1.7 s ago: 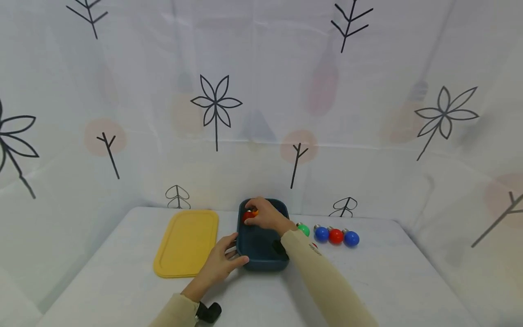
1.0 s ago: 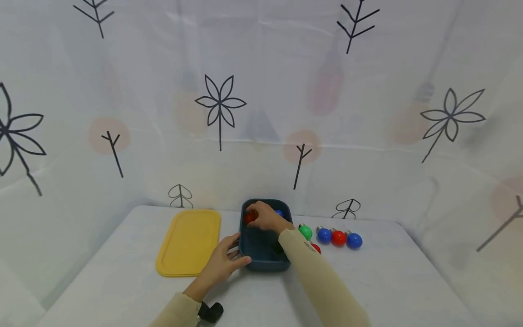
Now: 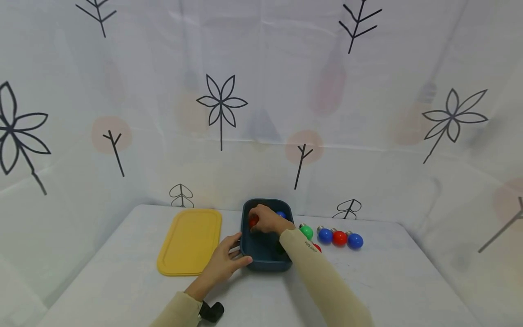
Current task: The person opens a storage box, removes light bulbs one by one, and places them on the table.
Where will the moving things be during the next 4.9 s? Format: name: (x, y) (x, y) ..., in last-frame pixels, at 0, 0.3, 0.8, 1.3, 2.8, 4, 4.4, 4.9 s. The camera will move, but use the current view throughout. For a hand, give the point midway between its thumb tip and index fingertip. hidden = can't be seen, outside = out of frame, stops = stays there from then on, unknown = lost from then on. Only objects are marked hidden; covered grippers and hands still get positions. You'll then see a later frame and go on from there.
red light bulb: (254, 221) (254, 217) (263, 217) (282, 219) (330, 243) (331, 252) stops
right hand: (256, 226) (256, 223) (264, 220) (283, 221) (331, 245) (332, 253) stops

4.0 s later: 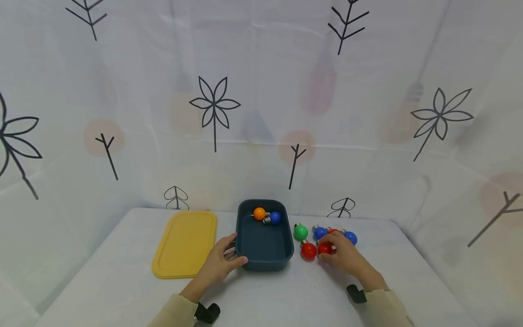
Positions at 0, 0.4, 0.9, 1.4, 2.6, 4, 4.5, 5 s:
right hand: (327, 252) (327, 251) (327, 250) (326, 245) (285, 224) (261, 216) stops

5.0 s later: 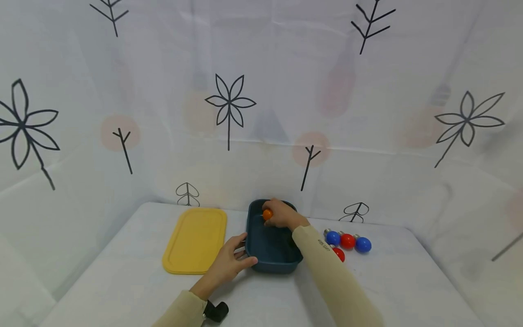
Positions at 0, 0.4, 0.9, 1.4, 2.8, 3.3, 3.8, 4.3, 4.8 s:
orange light bulb: (267, 214) (266, 218) (264, 221) (264, 223) (285, 224) (317, 235) (345, 244) (352, 251) (353, 255)
right hand: (270, 219) (268, 222) (266, 225) (267, 228) (286, 228) (319, 239) (347, 248) (355, 253) (355, 258)

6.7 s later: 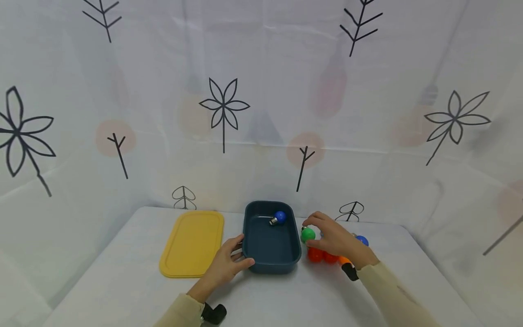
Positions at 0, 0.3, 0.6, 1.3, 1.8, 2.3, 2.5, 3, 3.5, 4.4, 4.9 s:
blue light bulb: (280, 217) (280, 217) (280, 217) (281, 216) (279, 217) (278, 218) (277, 218) (274, 221) (275, 221) (270, 233) (268, 235)
right hand: (312, 236) (301, 230) (293, 226) (282, 220) (279, 221) (279, 222) (279, 223) (275, 226) (278, 226) (273, 238) (271, 240)

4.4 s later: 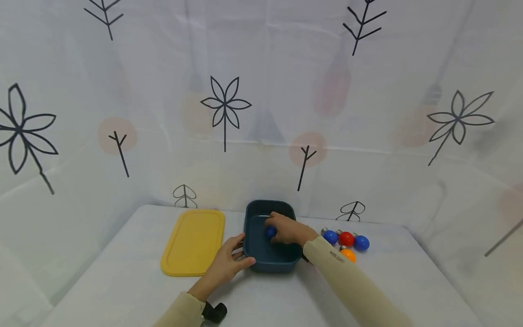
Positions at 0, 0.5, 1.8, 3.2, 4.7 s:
blue light bulb: (271, 233) (269, 234) (311, 229) (364, 253) (366, 258)
right hand: (274, 237) (271, 239) (313, 233) (365, 256) (365, 261)

